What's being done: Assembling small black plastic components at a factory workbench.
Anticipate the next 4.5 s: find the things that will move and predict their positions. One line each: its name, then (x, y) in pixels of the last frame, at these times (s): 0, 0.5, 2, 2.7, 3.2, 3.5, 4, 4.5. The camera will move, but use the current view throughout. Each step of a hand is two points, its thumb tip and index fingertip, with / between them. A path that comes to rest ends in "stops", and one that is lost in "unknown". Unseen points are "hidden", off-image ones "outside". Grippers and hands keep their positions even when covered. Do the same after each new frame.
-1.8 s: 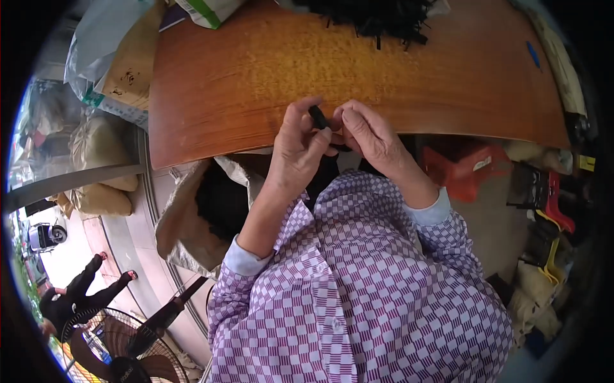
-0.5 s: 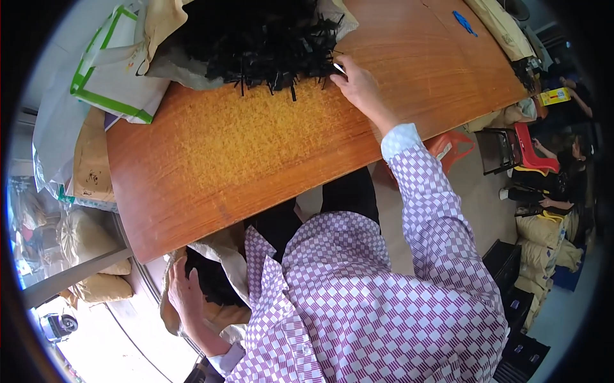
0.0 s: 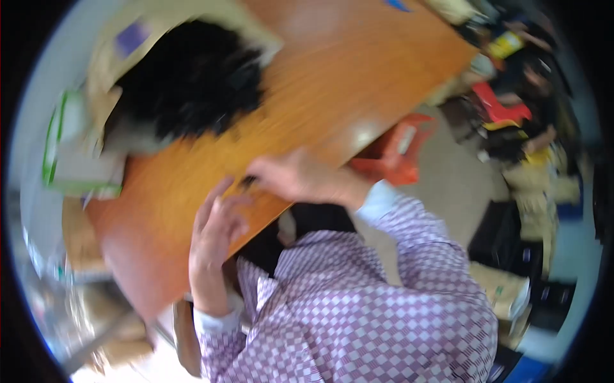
small metal blade tool: hidden hidden hidden (288, 197) (277, 203) (280, 205) (272, 220) (260, 223)
small black plastic part: (248, 181) (266, 242) (268, 217) (275, 224) (272, 228) (268, 231) (268, 218) (257, 221)
left hand: (219, 197)/(231, 182) (256, 238)/(264, 215) (274, 222)/(267, 209) (268, 224)/(272, 200) (280, 237)/(277, 213) (272, 234)/(270, 212) (269, 229)/(262, 209) (256, 229)/(251, 211)
right hand: (266, 186)/(256, 174) (281, 235)/(266, 229) (277, 218)/(274, 214) (284, 216)/(275, 207) (276, 228)/(273, 221) (270, 225)/(272, 219) (275, 220)/(263, 215) (260, 224)/(249, 219)

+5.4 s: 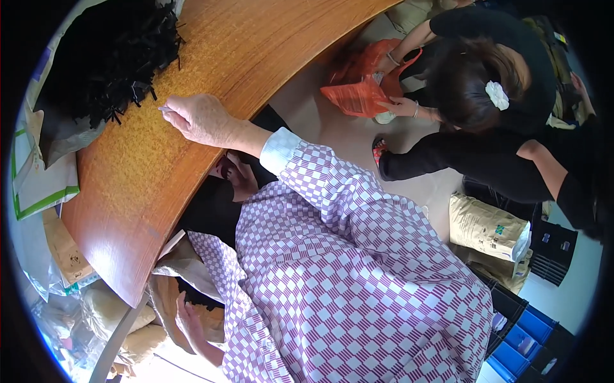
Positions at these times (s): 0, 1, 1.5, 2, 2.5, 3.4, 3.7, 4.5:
left hand: (185, 305)/(183, 295) (240, 354)/outside outside/(485, 356) (178, 377)/outside (190, 374)/outside (307, 225)/(304, 227) (162, 169)/(170, 172) (169, 169)/(173, 171)

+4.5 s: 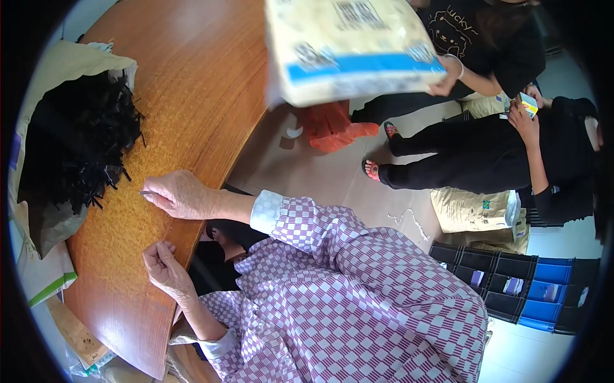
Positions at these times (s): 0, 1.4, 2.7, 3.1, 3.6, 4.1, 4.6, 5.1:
small metal blade tool: (147, 193) (126, 97) (106, 93) (139, 78) (163, 196) (228, 240) (232, 249) (235, 255)
yellow drink carton: hidden hidden (123, 357) (109, 315) (102, 287) stops
small black plastic part: hidden hidden hidden hidden (162, 237) (238, 278) (230, 255) (227, 256)
left hand: (158, 244)/(162, 244) (173, 233)/(173, 238) (128, 356)/(110, 363) (118, 316)/(96, 318) (145, 285)/(150, 256) (226, 288)/(228, 271) (238, 267)/(230, 265) (235, 263)/(221, 249)
right hand: (148, 198)/(152, 194) (129, 102)/(124, 89) (107, 102)/(108, 97) (130, 95)/(132, 88) (165, 223)/(156, 221) (237, 265)/(236, 263) (234, 256)/(222, 247) (239, 255)/(225, 249)

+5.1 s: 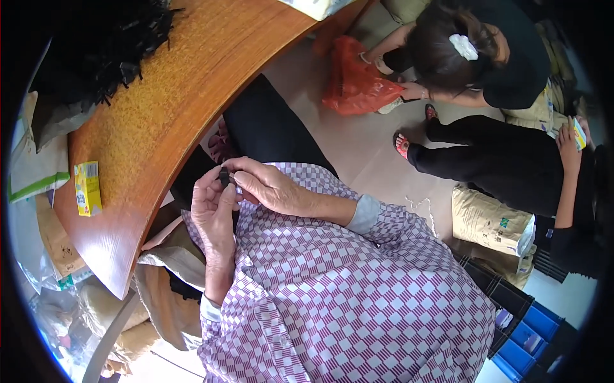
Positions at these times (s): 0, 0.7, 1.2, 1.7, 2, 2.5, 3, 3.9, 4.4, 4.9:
small metal blade tool: (233, 178) (227, 178) (229, 182) (237, 164) (236, 164) (238, 167) (244, 176) (246, 171) (232, 167) (213, 161)
small black plastic part: (224, 177) (224, 176) (226, 186) (202, 184) (219, 190) (232, 184) (235, 189) (238, 186) (217, 180) (203, 164)
left hand: (230, 188)/(220, 169) (231, 184)/(220, 166) (231, 192)/(224, 174) (200, 186)/(193, 168) (216, 192)/(212, 172) (235, 194)/(230, 172) (246, 197)/(237, 178) (247, 192)/(238, 176) (227, 185)/(214, 169) (216, 169)/(199, 156)
right hand: (237, 178)/(225, 170) (228, 178)/(220, 171) (230, 186)/(222, 180) (230, 179)/(227, 179) (228, 185)/(228, 184) (236, 186)/(244, 188) (238, 192)/(241, 188) (238, 189)/(239, 185) (225, 178)/(233, 178) (216, 163)/(218, 165)

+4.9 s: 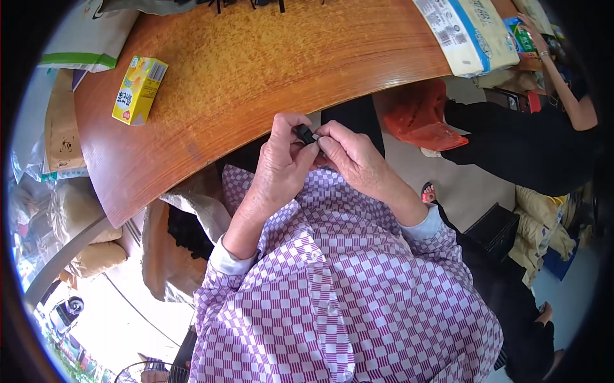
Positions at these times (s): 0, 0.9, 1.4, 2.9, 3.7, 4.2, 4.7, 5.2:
small metal blade tool: (317, 137) (288, 102) hidden hidden (306, 83) (323, 72) (345, 60) (336, 72)
small black plastic part: (304, 134) (278, 105) (274, 128) hidden hidden hidden hidden hidden
small black plastic part: hidden hidden outside (319, 66) (302, 83) (286, 68) (312, 88) (324, 77)
left hand: (313, 145)/(305, 125) (286, 115)/(278, 95) (265, 97)/(275, 104) (315, 81)/(313, 56) (299, 89)/(308, 68) (285, 68)/(278, 45) (306, 80)/(304, 58) (332, 98)/(329, 67)
right hand: (322, 141)/(318, 143) (292, 104)/(293, 108) (337, 9)/(331, 3) (345, 67)/(320, 65) (309, 84)/(297, 74) (318, 78)/(315, 67) (329, 74)/(323, 77) (334, 81)/(327, 83)

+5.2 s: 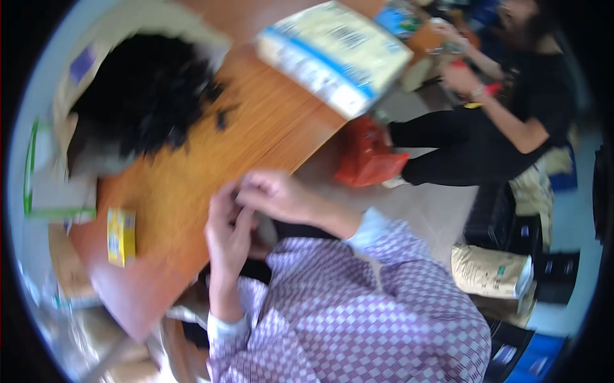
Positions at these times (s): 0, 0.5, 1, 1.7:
small metal blade tool: (239, 190) (238, 201) (228, 229) hidden
small black plastic part: (235, 195) (231, 202) (217, 235) hidden
left hand: (248, 208)/(236, 185) (241, 207)/(229, 193) (219, 244)/(206, 238) (229, 254)/(231, 250)
right hand: (242, 196)/(241, 198) (242, 202)/(243, 202) (230, 228)/(226, 228) (272, 130)/(279, 130)

